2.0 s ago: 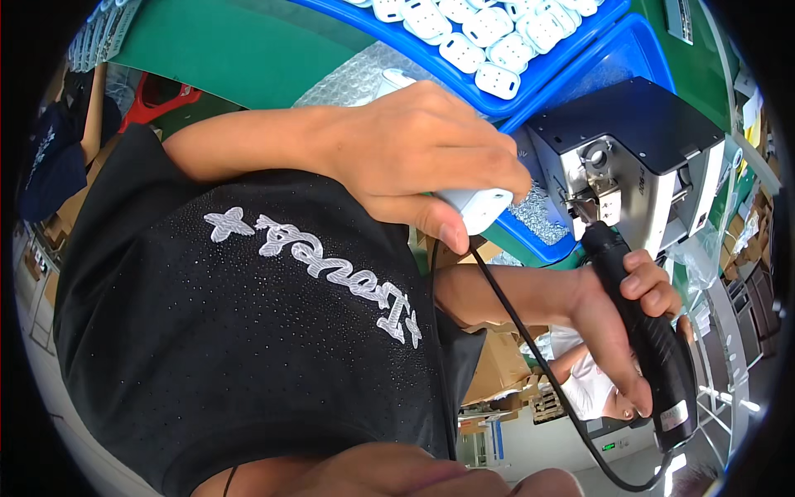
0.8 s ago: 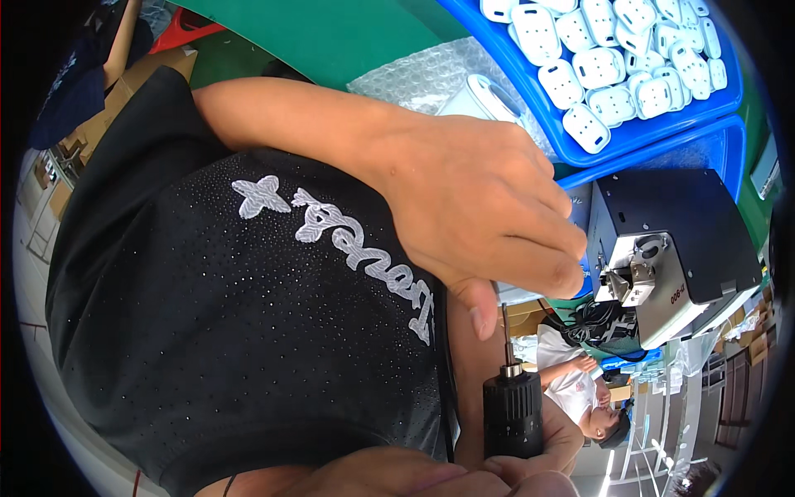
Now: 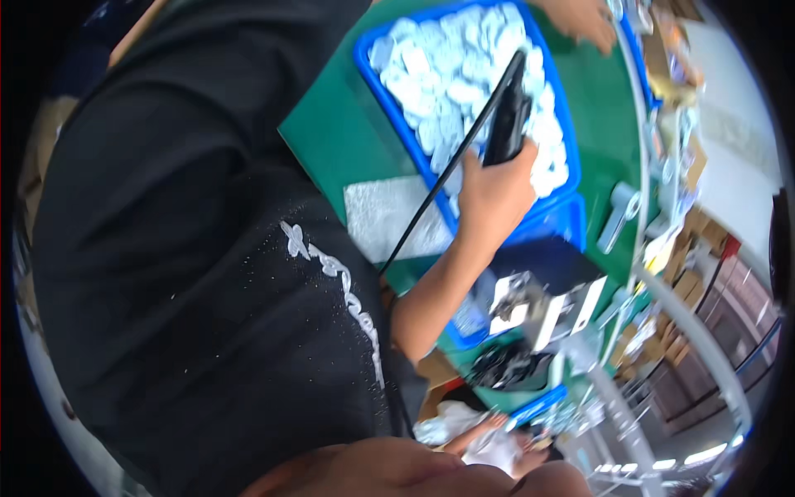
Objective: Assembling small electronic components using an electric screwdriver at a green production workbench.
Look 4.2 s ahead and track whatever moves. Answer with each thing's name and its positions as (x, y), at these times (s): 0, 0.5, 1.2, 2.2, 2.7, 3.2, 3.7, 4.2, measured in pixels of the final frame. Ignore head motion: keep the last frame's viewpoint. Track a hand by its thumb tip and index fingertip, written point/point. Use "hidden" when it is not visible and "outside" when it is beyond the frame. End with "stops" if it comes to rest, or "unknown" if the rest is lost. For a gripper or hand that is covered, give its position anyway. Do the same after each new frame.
black electric screwdriver: (507, 124) (525, 200) (501, 317) (535, 385) (524, 349) (534, 405) (474, 432) (486, 404)
light blue handheld fan: (611, 12) (616, 222) stops
light blue handheld fan: hidden outside (429, 249) (434, 287) (442, 277) (434, 280) stops
light blue end cap: hidden hidden (448, 297) (447, 310) (467, 308) (445, 308) (444, 309) (445, 316)
left hand: (582, 50)/(617, 62) outside (407, 316)/(466, 243) (426, 333)/(462, 299) (443, 336)/(474, 306) (426, 327)/(459, 296) (423, 329)/(457, 299) (423, 338)/(458, 305)
right hand: (467, 152)/(517, 146) (497, 177)/(532, 167) (464, 289)/(508, 259) (552, 444)/(570, 391) (552, 422)/(571, 372) (545, 443)/(573, 393) outside/(521, 473) (520, 483)/(549, 449)

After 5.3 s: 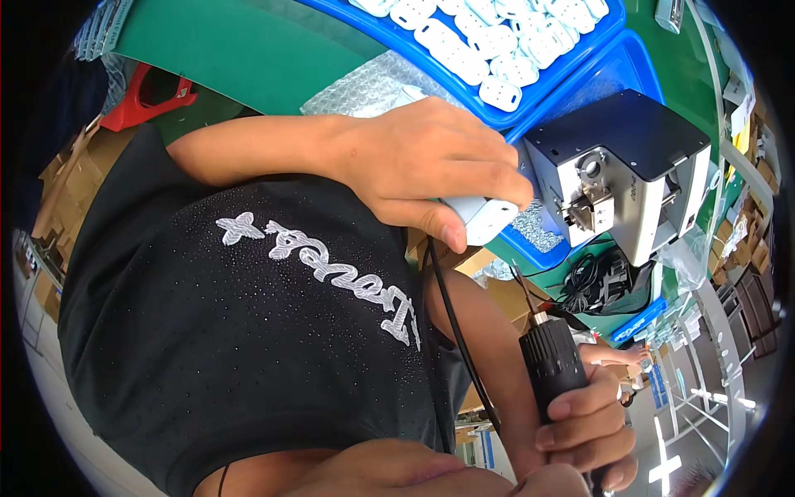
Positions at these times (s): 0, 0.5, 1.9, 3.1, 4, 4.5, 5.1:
black electric screwdriver: (565, 398) (543, 376) outside (619, 270) (574, 388) (574, 361) (658, 310)
light blue handheld fan: hidden hidden hidden (487, 197) (470, 192) (469, 196) (475, 198)
light blue end cap: hidden hidden hidden (498, 226) (508, 231) (508, 239) (512, 231)
right hand: outside/(619, 472) outside/(608, 483) outside (551, 294)/(612, 227) (606, 496)/(632, 490) (614, 491)/(630, 476) (661, 418)/(701, 301)

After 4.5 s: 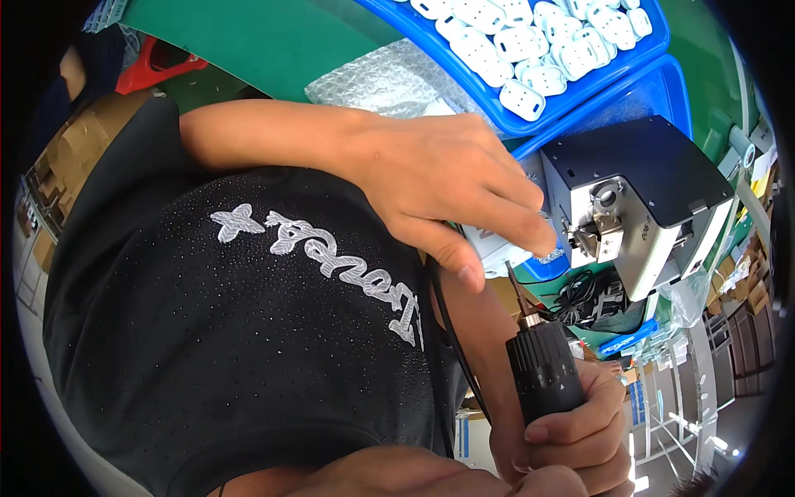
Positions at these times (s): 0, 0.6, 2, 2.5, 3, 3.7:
black electric screwdriver: (551, 398) (648, 353) (590, 387) (521, 13) (498, 66) (534, 57)
light blue handheld fan: (472, 205) (479, 209) (408, 152) hidden hidden hidden
light blue end cap: (507, 258) (512, 252) (430, 264) hidden hidden hidden
left hand: (461, 297)/(525, 245) (465, 297)/(533, 235) (463, 211)/(514, 180) unknown
right hand: outside (627, 460)/(691, 353) (602, 485)/(639, 444) (495, 45)/(544, 24) (469, 89)/(515, 52) (472, 64)/(533, 41)

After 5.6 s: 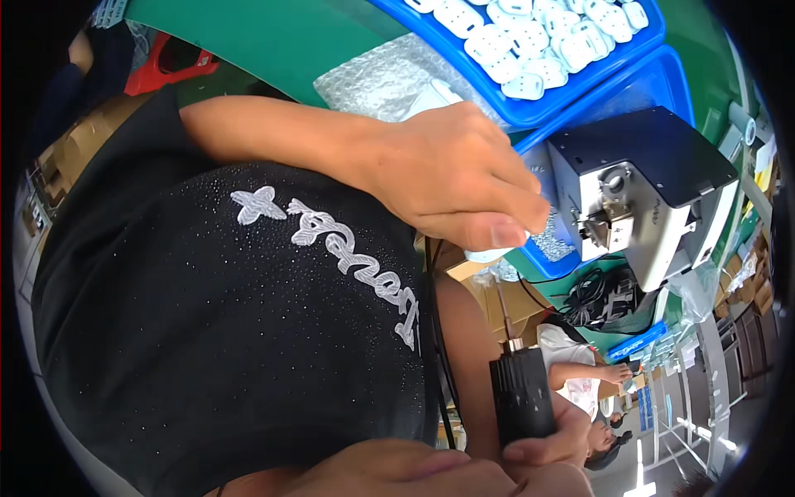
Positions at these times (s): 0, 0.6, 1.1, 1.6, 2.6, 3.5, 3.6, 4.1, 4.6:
black electric screwdriver: (527, 416) (534, 395) (646, 349) (524, 431) (673, 287) (654, 61) (636, 74) (578, 201) (597, 393)
light blue handheld fan: hidden hidden hidden hidden hidden hidden hidden (327, 41) (477, 177)
light blue end cap: hidden hidden hidden hidden hidden (558, 30) (549, 38) (450, 182) (505, 229)
left hand: (511, 236)/(516, 217) (502, 255)/(510, 226) (506, 240)/(510, 220) (512, 231)/(516, 214) unknown
right hand: outside/(515, 490) outside (656, 446)/(687, 335) outside (657, 237)/(705, 184) outside outside (428, 170)/(560, 67) (583, 456)/(653, 370)

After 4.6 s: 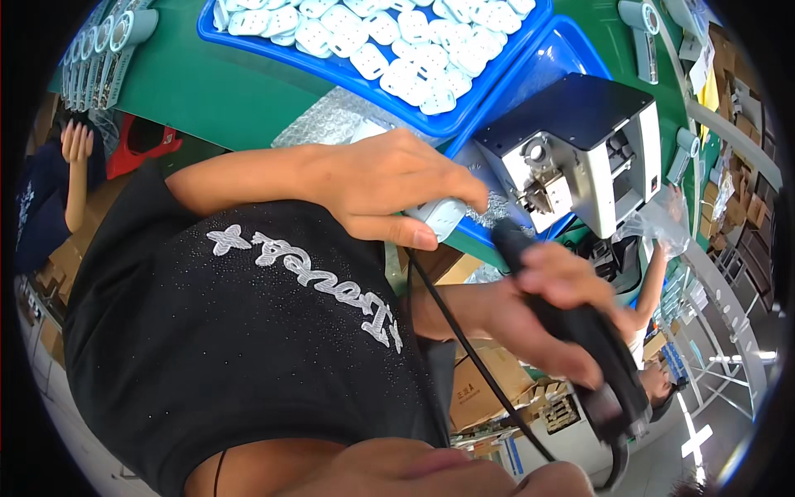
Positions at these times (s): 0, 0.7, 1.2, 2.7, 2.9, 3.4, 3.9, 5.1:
black electric screwdriver: (571, 329) (543, 354) (550, 331) (548, 326) (547, 327) (611, 281) (566, 349) (498, 303)
light blue end cap: (445, 220) (450, 225) (456, 231) (454, 234) (453, 234) (456, 226) (452, 225) hidden
left hand: (430, 243)/(470, 201) (427, 265)/(469, 210) (439, 270)/(476, 214) (442, 274)/(476, 214) (441, 273)/(476, 215) (441, 267)/(489, 203) (440, 265)/(489, 203) unknown
right hand: (580, 389)/(623, 293) (594, 460)/(629, 422) (614, 439)/(647, 403) (602, 428)/(611, 386) (595, 431)/(604, 386) (664, 354)/(656, 259) (605, 434)/(611, 406) (493, 361)/(548, 286)

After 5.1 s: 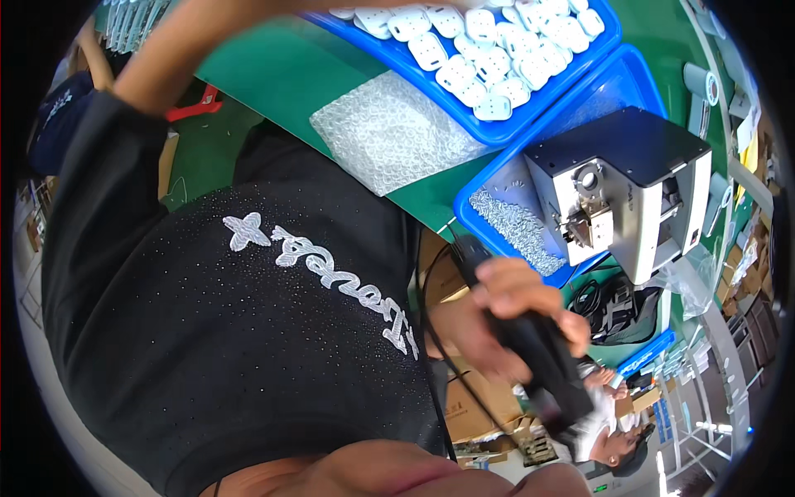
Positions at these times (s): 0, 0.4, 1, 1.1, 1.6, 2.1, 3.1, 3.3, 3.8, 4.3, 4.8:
black electric screwdriver: (522, 329) (525, 224) (541, 11) (538, 16) (550, 33) (564, 229) (640, 339) (579, 395) (545, 358) (540, 379) (579, 380)
light blue handheld fan: hidden hidden outside outside (170, 3) (431, 168) (452, 195) (457, 205) (463, 203) (465, 201) (466, 207)
light blue end cap: hidden hidden hidden hidden (475, 36) (471, 226) (471, 219) (478, 231) (489, 244) stops
right hand: (501, 391)/(576, 324) (455, 162)/(529, 161) (510, 41)/(562, 36) (503, 43)/(555, 36) (461, 16)/(524, 3) (482, 220)/(535, 181) (621, 438)/(689, 328) outside/(651, 418) (625, 473)/(579, 483) outside outside/(658, 414)

